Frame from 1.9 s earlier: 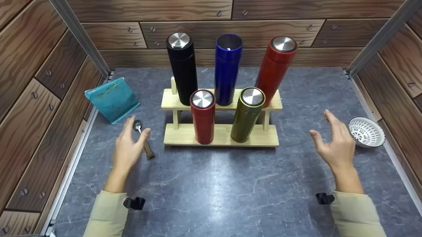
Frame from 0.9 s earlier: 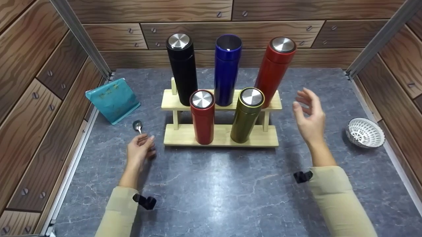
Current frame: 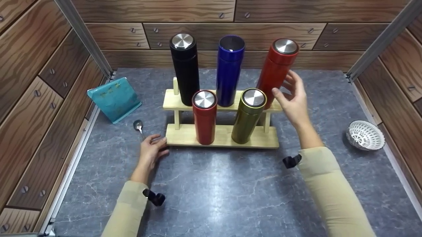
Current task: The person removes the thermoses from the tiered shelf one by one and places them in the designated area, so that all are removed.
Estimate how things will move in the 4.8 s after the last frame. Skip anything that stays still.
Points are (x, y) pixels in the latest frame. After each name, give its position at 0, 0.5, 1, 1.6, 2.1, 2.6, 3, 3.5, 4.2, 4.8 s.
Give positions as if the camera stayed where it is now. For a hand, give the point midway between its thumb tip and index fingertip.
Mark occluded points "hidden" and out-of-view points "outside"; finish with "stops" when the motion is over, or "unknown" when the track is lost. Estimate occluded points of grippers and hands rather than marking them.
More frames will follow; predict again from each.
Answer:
tall red thermos: (276, 72) (277, 71) (277, 72) (281, 77) (289, 79) (300, 81) (308, 83) (317, 84) (313, 93) (305, 102)
right hand: (283, 84) (278, 82) (277, 82) (282, 86) (289, 89) (300, 91) (309, 92) (318, 92) (316, 99) (308, 107)

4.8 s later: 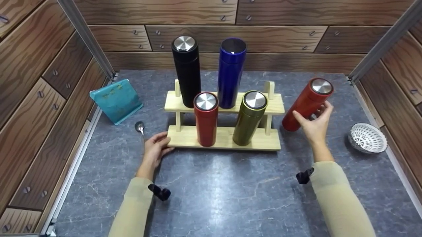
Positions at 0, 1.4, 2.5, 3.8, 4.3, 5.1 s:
right hand: (310, 109) (307, 115) (321, 117) (316, 97) (296, 87) (272, 74)

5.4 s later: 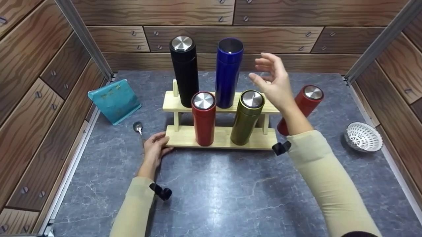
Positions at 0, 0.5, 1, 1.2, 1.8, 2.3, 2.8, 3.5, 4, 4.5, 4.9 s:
blue thermos: (228, 73) (228, 73) (227, 73) (227, 73) (229, 74) (235, 69) (247, 70) (267, 73) (278, 81) (285, 90) (292, 98)
right hand: (260, 70) (248, 62) (238, 60) (237, 59) (237, 62) (244, 58) (258, 58) (278, 62) (291, 69) (300, 78) (309, 87)

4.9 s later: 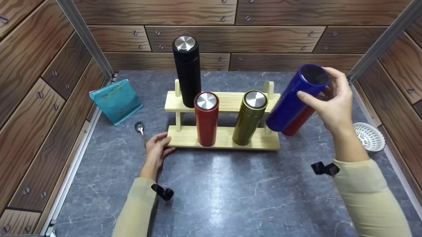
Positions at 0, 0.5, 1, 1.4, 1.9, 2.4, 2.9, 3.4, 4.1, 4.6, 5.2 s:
blue thermos: (295, 98) hidden hidden (331, 125) (330, 121) (331, 119) (328, 116) (328, 115) (340, 111) stops
right hand: (313, 87) (320, 98) (327, 110) (336, 115) (344, 114) (344, 111) (341, 108) (340, 107) (345, 109) (352, 122) (333, 128)

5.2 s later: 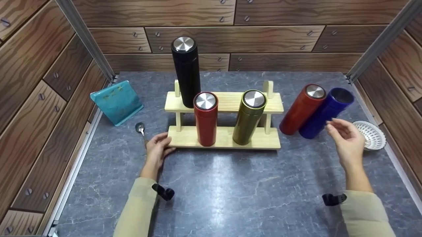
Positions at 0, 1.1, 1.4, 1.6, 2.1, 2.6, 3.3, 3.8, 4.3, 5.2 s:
right hand: (333, 127) (308, 103) (303, 99) (299, 96) (284, 88) (269, 78) (241, 66) (218, 64) (206, 59) (197, 57)

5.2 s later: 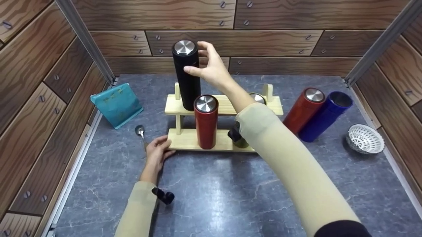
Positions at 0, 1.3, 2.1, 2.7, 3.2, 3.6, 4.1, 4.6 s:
black thermos: (189, 76) (195, 77) (208, 73) (226, 72) (242, 74) (255, 76) (276, 80) (295, 84)
right hand: (198, 61) (198, 62) (214, 59) (233, 57) (252, 60) (267, 62) (289, 65) (310, 71)

